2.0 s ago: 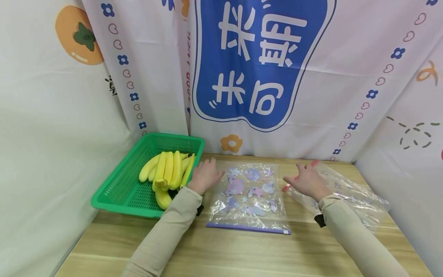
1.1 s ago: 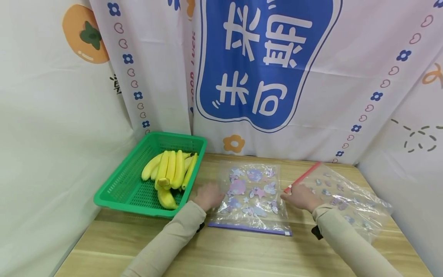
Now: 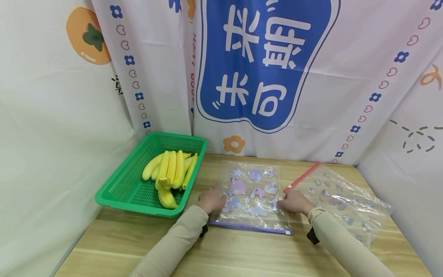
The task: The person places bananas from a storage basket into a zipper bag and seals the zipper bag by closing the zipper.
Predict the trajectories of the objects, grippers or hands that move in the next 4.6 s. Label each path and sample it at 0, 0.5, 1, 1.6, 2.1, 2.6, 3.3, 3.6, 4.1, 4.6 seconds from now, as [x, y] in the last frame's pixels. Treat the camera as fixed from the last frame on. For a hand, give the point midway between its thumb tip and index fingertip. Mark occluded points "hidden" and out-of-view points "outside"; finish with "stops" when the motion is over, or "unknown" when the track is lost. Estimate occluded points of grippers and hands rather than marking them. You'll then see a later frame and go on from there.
clear bag with purple zipper: [251, 195] [252, 194] [256, 192] [257, 189] [258, 192] [257, 193] [257, 197] [261, 194] [265, 185] [273, 183]
left hand: [216, 200] [215, 190] [221, 190] [219, 184] [219, 181] [223, 180] [227, 176] [226, 173] [231, 185] [236, 195]
right hand: [276, 205] [276, 200] [278, 195] [279, 200] [282, 203] [252, 172] [236, 164] [248, 160] [263, 152] [274, 150]

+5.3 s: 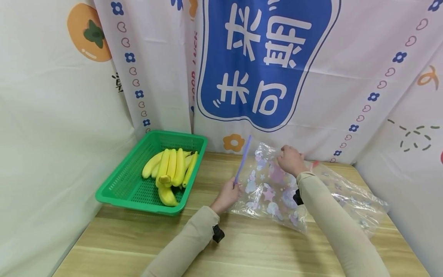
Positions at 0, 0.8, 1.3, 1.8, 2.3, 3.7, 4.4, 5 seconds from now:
clear bag with purple zipper: [270, 185] [270, 186] [269, 188] [268, 191] [267, 190] [263, 190] [261, 187] [258, 182]
right hand: [275, 152] [243, 161] [242, 162] [241, 165] [239, 168] [244, 168] [249, 172] [252, 167]

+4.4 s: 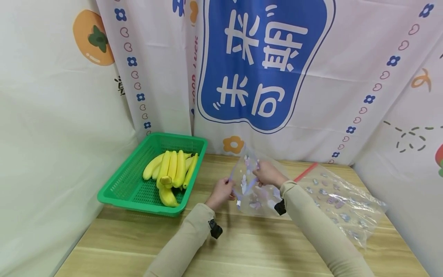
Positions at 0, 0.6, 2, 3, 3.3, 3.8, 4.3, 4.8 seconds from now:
left hand: [230, 184] [226, 183] [218, 185] [223, 181] [224, 179] [221, 168] [212, 154] [192, 146]
right hand: [249, 172] [251, 168] [260, 165] [255, 165] [256, 164] [255, 166] [256, 166] [259, 166]

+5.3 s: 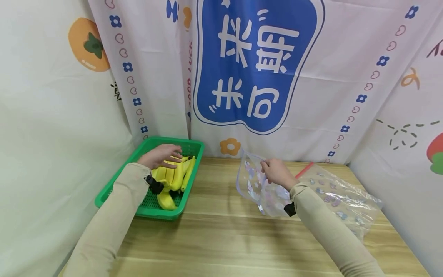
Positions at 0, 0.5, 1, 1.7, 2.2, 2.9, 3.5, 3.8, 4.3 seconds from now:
bunch of yellow bananas: [170, 174] [170, 174] [170, 174] [170, 174] [168, 172] [168, 170] [166, 168] [165, 156] [183, 148]
left hand: [175, 150] [162, 152] [153, 157] [157, 165] [160, 167] [162, 166] [159, 165] [157, 152] [174, 144]

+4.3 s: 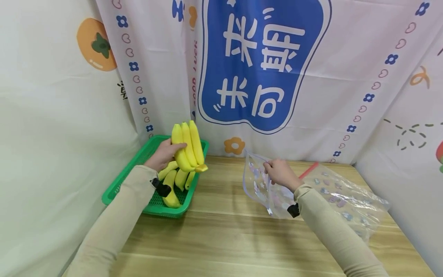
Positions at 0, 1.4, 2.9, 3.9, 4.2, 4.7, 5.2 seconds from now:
bunch of yellow bananas: [188, 147] [233, 160] [243, 180] [250, 184] [252, 186] stops
left hand: [179, 143] [222, 152] [232, 167] [237, 175] [237, 178] [236, 174] [239, 182]
right hand: [258, 169] [252, 169] [251, 167] [250, 167] [249, 166] stops

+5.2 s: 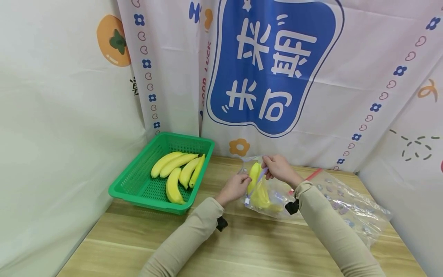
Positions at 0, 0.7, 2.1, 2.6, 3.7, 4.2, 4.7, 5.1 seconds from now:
single yellow banana: [197, 171] [197, 171] [197, 171] [197, 170] [196, 171] [196, 162] [201, 158] [206, 159]
left hand: [244, 182] [225, 162] [194, 161] [195, 163] [196, 162] [195, 153] [199, 149] [207, 149]

